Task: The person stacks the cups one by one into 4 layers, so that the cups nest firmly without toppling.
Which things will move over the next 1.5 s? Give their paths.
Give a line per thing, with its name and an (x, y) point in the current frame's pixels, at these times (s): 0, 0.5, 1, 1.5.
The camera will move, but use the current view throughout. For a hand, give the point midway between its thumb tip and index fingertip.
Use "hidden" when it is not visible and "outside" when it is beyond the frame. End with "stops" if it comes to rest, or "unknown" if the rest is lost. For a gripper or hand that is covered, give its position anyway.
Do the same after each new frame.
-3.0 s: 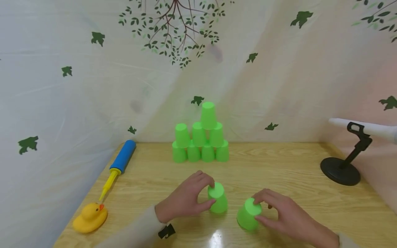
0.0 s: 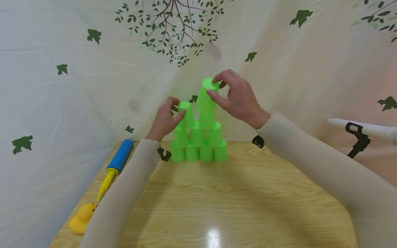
green plastic cup: (207, 95) (202, 88) (196, 92) (193, 93)
right hand: (212, 88) (204, 81) (197, 83) (193, 83)

